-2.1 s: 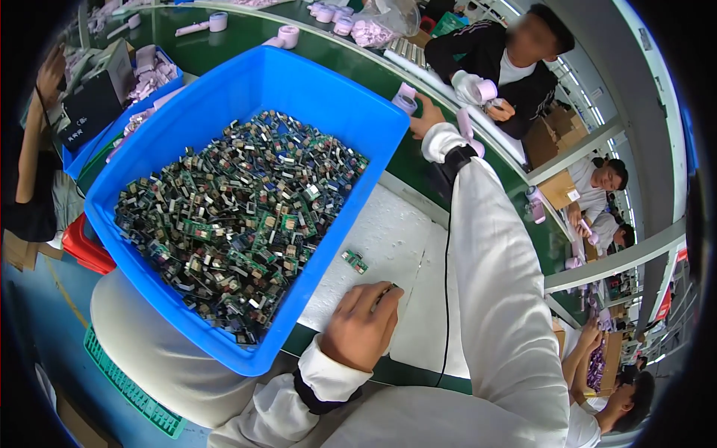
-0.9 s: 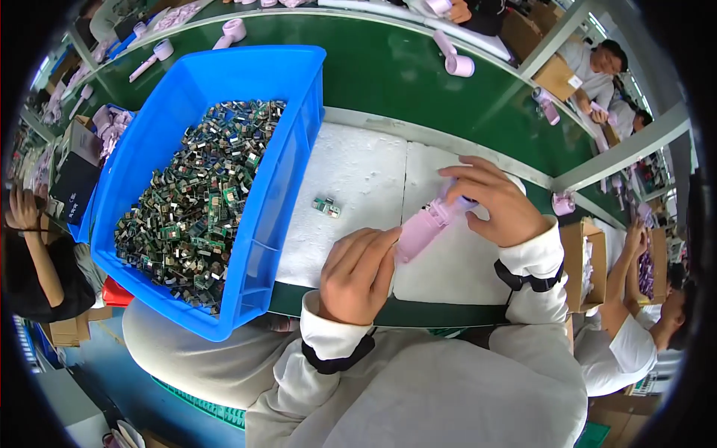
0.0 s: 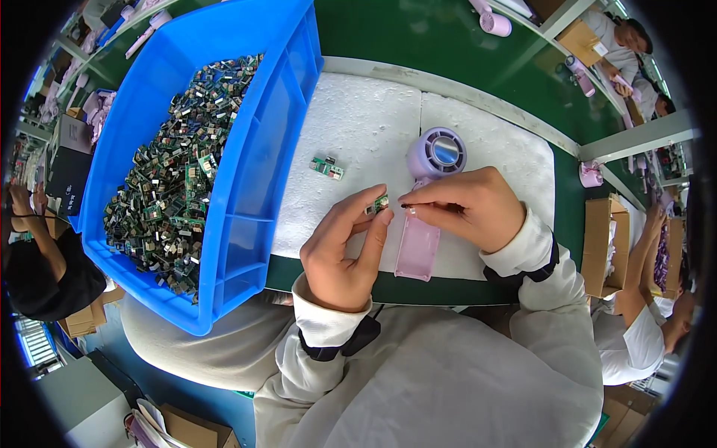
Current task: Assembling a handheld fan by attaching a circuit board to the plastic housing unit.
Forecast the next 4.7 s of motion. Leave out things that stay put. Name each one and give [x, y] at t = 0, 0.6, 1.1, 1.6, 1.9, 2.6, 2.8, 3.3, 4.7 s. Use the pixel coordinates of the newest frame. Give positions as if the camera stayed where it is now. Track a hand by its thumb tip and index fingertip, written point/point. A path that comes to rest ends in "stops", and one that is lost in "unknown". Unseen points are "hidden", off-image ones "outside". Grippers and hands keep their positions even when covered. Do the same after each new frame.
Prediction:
small green circuit board: [379, 204] [398, 219] [392, 218] [395, 209] [394, 214] [392, 217] [390, 221] [383, 214] [392, 207]
left hand: [384, 218]/[376, 192] [406, 231]/[400, 204] [402, 225]/[395, 196] [388, 226]/[390, 194] [386, 230]/[386, 202] [380, 231]/[388, 205] [382, 235]/[390, 209] [380, 230]/[385, 205] [379, 225]/[384, 201]

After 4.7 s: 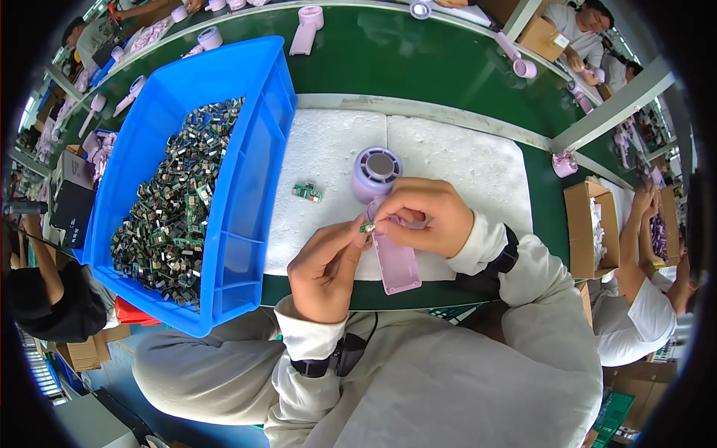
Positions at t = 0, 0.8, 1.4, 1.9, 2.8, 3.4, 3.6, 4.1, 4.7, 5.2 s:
pink and lilac handheld fan housing: [383, 211] [376, 221] [433, 152] [430, 50] [439, 65] stops
pink and lilac handheld fan housing: [306, 29] [306, 29] [306, 29] [306, 29] [363, 65] [379, 196] [389, 194] [393, 187] [390, 187] [385, 189]
small green circuit board: [367, 227] [375, 241] [391, 155] hidden hidden hidden hidden hidden hidden hidden
small green circuit board: [307, 193] [307, 193] [307, 193] hidden hidden [314, 219] [324, 224] [396, 262] [397, 262] [392, 256]
left hand: [358, 245]/[359, 222] [365, 254]/[371, 235] [333, 227]/[332, 205] [332, 227]/[334, 203] [326, 232]/[323, 211] [319, 234]/[307, 216] [327, 240]/[310, 214] [392, 278]/[410, 251] [395, 280]/[413, 251] [387, 273]/[395, 241]
right hand: [387, 231]/[381, 222] [389, 240]/[383, 229] [413, 160]/[403, 145] [438, 52]/[438, 42] [408, 70]/[393, 57] [408, 223]/[387, 199] [405, 229]/[383, 212] [409, 231]/[388, 220] [405, 224]/[386, 219] [397, 219]/[387, 206]

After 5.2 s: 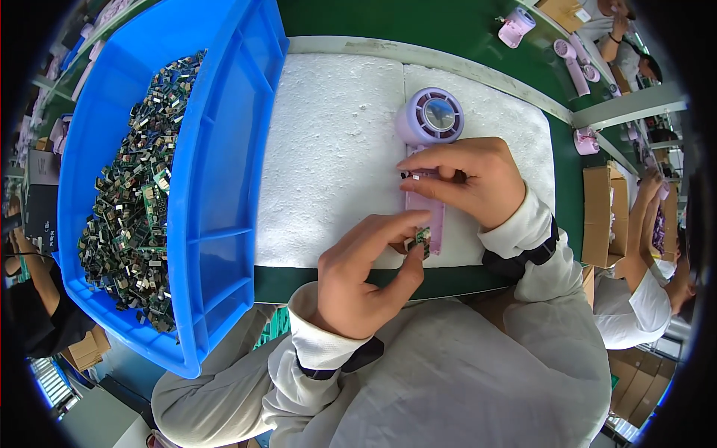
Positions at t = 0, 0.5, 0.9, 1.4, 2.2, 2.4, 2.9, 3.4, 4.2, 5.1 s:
pink and lilac handheld fan housing: [427, 160] [426, 167] [427, 171] [421, 182] [407, 171] [406, 173] [413, 177] [416, 180] [402, 172] outside
small green circuit board: [420, 241] [381, 189] [393, 197] [396, 208] [385, 197] [383, 195] [396, 199] [399, 197] hidden hidden
left hand: [407, 254]/[419, 217] [383, 210]/[375, 172] [387, 218]/[385, 186] [385, 230]/[389, 198] [382, 220]/[380, 185] [379, 217]/[377, 184] [385, 217]/[384, 189] [384, 213]/[386, 189] [386, 203]/[384, 171] [155, 295]/[125, 175]
right hand: [418, 187]/[408, 170] [424, 193]/[412, 183] [422, 201]/[415, 190] [416, 212]/[414, 195] [416, 212]/[404, 191] [417, 210]/[402, 198] [420, 196]/[414, 189] [416, 197]/[412, 186] [400, 182]/[400, 173] [489, 10]/outside

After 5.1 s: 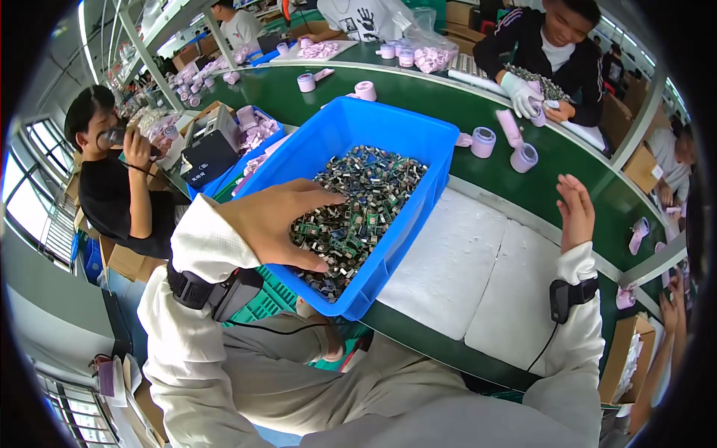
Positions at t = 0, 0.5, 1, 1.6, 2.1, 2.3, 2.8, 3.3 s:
pink and lilac handheld fan housing: [474, 141] [474, 141] [474, 141] [474, 141] [474, 141] [474, 141] [525, 154] [577, 235]
left hand: [317, 270]/[343, 200] [319, 294]/[375, 217] [330, 290]/[382, 231] [321, 284]/[369, 227] [332, 302]/[372, 236] [335, 296]/[373, 234] [333, 305]/[379, 244] [319, 303]/[365, 249]
right hand: [570, 183]/[564, 172] [521, 216]/[518, 212] [516, 220]/[515, 216] [509, 230]/[509, 226] [506, 226]/[507, 217] [519, 194]/[532, 179] [514, 169]/[528, 160] [539, 268]/[542, 234]

